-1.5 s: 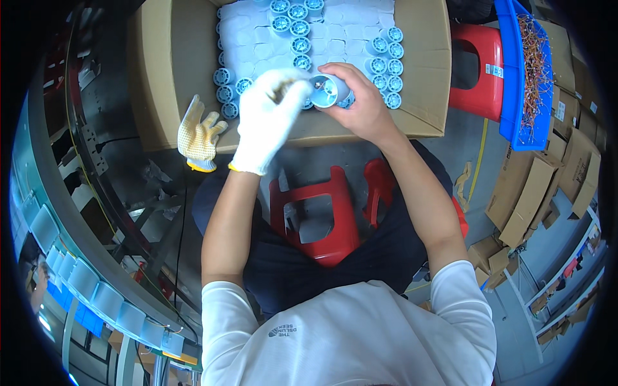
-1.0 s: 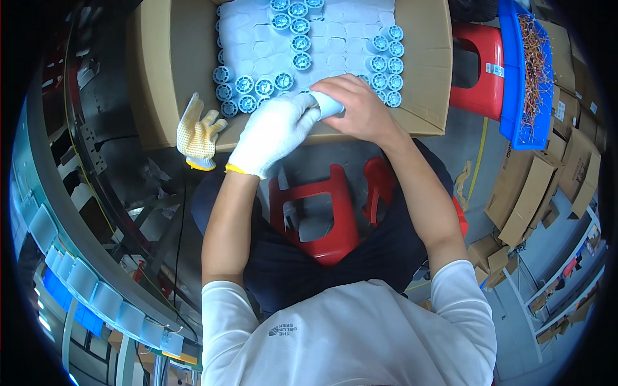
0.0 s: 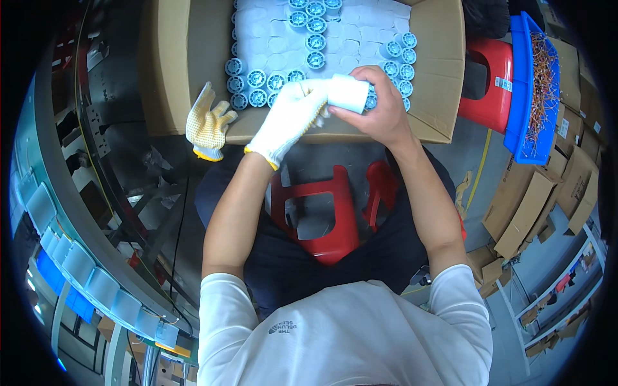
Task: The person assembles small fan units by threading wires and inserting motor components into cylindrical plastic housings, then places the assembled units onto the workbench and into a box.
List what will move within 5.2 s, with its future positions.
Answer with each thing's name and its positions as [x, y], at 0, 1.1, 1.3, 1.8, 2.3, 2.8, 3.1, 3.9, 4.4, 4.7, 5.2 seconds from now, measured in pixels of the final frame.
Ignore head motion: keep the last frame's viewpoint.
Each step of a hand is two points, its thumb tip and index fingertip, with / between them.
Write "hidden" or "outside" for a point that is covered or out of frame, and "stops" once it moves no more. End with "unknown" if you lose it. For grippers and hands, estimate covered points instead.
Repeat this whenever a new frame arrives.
light blue cylindrical fan housing: [348, 94] [352, 91] [348, 93] [372, 78] [365, 83] [353, 89] [352, 91] [346, 94] [343, 103] [345, 106] [338, 108]
small motor stator with wires: hidden [323, 99] [322, 98] [342, 87] [338, 85] hidden hidden hidden hidden hidden hidden
left hand: [327, 89]/[334, 99] [347, 102]/[342, 89] [340, 105]/[333, 96] [344, 99]/[346, 87] [343, 95]/[344, 81] [345, 99]/[339, 88] [342, 103]/[335, 93] [351, 100]/[337, 66] [349, 113]/[351, 69] [351, 117]/[352, 70] [346, 114]/[351, 72]
right hand: [335, 109]/[349, 74] [339, 111]/[343, 67] [341, 104]/[343, 66] [372, 82]/[368, 50] [371, 84]/[358, 57] [354, 90]/[344, 68] [353, 89]/[340, 72] [365, 81]/[334, 70] [359, 95]/[329, 79] [361, 98]/[329, 81] [357, 99]/[325, 84]

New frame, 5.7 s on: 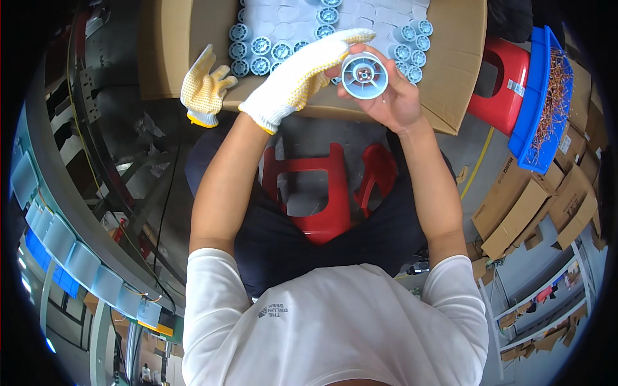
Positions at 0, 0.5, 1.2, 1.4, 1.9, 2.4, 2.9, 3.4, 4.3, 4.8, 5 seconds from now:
light blue cylindrical fan housing: [364, 75] [369, 71] [365, 71] [356, 109] [332, 136] [327, 148] [340, 157] [330, 127] [342, 115] [357, 54] [371, 16]
small motor stator with wires: [364, 74] [369, 72] [335, 103] [325, 113] [285, 148] [304, 174] [333, 182] [294, 142] [314, 145] [355, 54] [371, 22]
left hand: [338, 41]/[367, 39] [351, 48]/[366, 36] [339, 76]/[349, 67] [333, 97]/[345, 87] [322, 110]/[326, 106] [341, 109]/[343, 104] [353, 111]/[355, 106] [320, 98]/[329, 92] [333, 95]/[344, 86] [348, 57]/[347, 65] [313, 29]/[325, 40]
right hand: [396, 59]/[349, 51] [394, 91]/[353, 47] [357, 132]/[376, 46] [329, 137]/[379, 75] [329, 139]/[360, 92] [352, 150]/[354, 117] [369, 144]/[354, 135] [349, 137]/[367, 88] [359, 135]/[363, 106] [351, 74]/[350, 41] [358, 36]/outside

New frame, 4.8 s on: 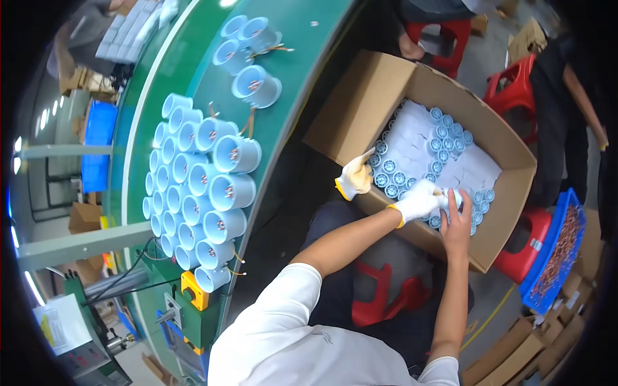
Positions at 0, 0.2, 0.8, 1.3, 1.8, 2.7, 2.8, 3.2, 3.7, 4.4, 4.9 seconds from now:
light blue cylindrical fan housing: [451, 200] [470, 183] [249, 121] stops
small motor stator with wires: [458, 200] [469, 186] [253, 121] [253, 121] [253, 121] [253, 121] [253, 121] hidden hidden hidden hidden
light blue cylindrical fan housing: [431, 178] [431, 178] [431, 178] [431, 178] [431, 178] [431, 178] [431, 178] [423, 175] [527, 262] [535, 274] [542, 269]
light blue fan housing with motor: [259, 34] [259, 34] [259, 34] [259, 34] [230, 38] hidden hidden hidden hidden hidden hidden
left hand: [445, 200]/[441, 205] [440, 177]/[439, 185] [423, 147]/[433, 160] [428, 153]/[432, 165] [426, 151]/[431, 164] [420, 153]/[425, 160] [424, 157]/[430, 163] [431, 166]/[435, 171] [444, 181]/[442, 186] [454, 199]/[444, 204] [445, 198]/[439, 203]
right hand: [442, 211]/[451, 191] [458, 191]/[472, 172] [271, 118]/[282, 63] [221, 64]/[240, 74] [212, 53]/[230, 31] [294, 110]/[296, 117] [405, 179]/[402, 188] [418, 177]/[433, 179] [538, 248]/[532, 244] [539, 264]/[541, 261] [550, 255]/[548, 249]

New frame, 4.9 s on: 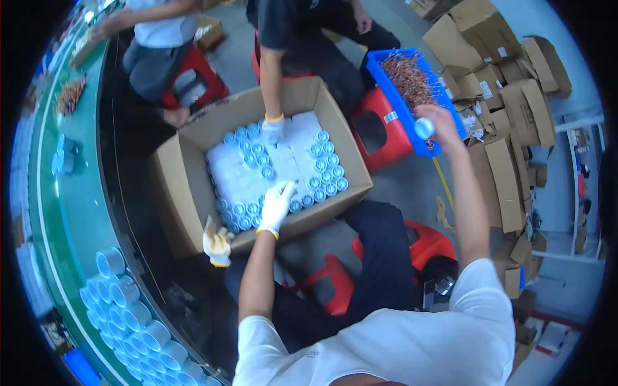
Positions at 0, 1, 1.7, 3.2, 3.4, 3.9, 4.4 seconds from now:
light blue cylindrical fan housing: [425, 127] [304, 180] [305, 172] [294, 161] [294, 160] [294, 166] [296, 166]
left hand: [292, 183]/[296, 188] [280, 175]/[286, 172] [285, 179]/[283, 172] [284, 170]/[280, 166] [285, 171]/[282, 167] [290, 175]/[284, 168] [291, 172]/[274, 159]
right hand: [418, 112]/[413, 111] [291, 166]/[284, 168] [299, 156]/[295, 162] [297, 149]/[289, 147] [297, 150]/[290, 148] [296, 153]/[282, 160] [304, 153]/[290, 158]

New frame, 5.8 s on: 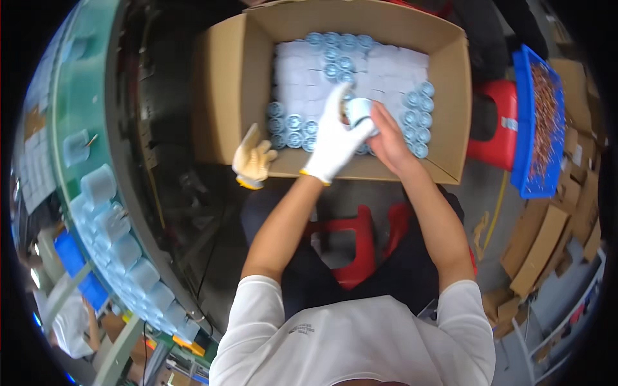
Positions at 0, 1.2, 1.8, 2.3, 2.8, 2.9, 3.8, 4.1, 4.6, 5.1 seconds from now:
light blue cylindrical fan housing: [360, 112] [376, 112] [372, 116] [369, 119] [369, 122] [371, 123] [354, 146] [340, 158] [315, 158] [320, 144]
small motor stator with wires: hidden [377, 113] hidden hidden [368, 123] [370, 123] [362, 149] [336, 175] [365, 161] [346, 156]
left hand: [368, 122]/[349, 89] [355, 107]/[359, 106] [328, 100]/[330, 88] [329, 95]/[329, 85] [363, 113]/[361, 99] [361, 113]/[358, 99] [350, 142]/[351, 134] [336, 137]/[343, 131] [306, 127]/[320, 126] [338, 146]/[342, 148]
right hand: [375, 106]/[358, 103] [386, 102]/[363, 108] [375, 113]/[375, 113] [370, 111]/[362, 108] [355, 135]/[369, 106] [355, 138]/[369, 105] [343, 159]/[357, 118] [345, 166]/[345, 138] [370, 173]/[372, 158] [368, 192]/[381, 128]

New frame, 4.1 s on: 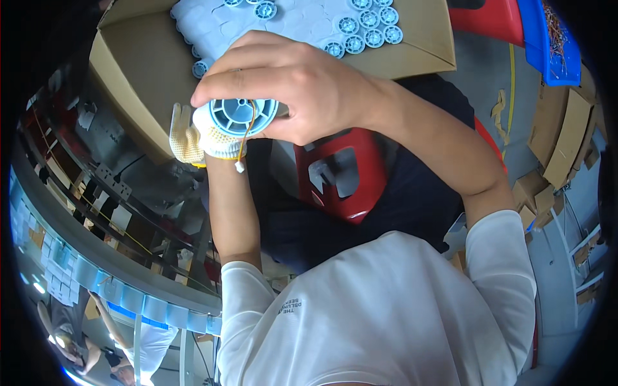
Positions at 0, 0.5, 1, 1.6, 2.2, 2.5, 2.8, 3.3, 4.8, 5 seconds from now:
light blue cylindrical fan housing: [242, 109] [242, 108] [219, 102] [285, 105] [310, 61] [309, 51] [317, 100] [426, 255] hidden hidden
small motor stator with wires: [247, 133] [287, 90] [260, 95] [324, 104] hidden hidden hidden hidden hidden hidden
left hand: [235, 80]/[248, 65] [212, 83]/[230, 71] [241, 91]/[253, 88] [302, 98]/[294, 67] [284, 60]/[291, 63] [281, 57]/[288, 71] [302, 103]/[299, 112] [425, 250]/[420, 245] [239, 214]/[223, 208] [241, 215]/[226, 210]
right hand: [243, 123]/[198, 103] [270, 120]/[251, 105] [282, 148]/[234, 55] [298, 122]/[251, 89] [346, 65]/[337, 31] [338, 60]/[315, 16] [350, 96]/[303, 69] [429, 266]/[422, 248] [128, 302]/[112, 304] [142, 331]/[124, 333]

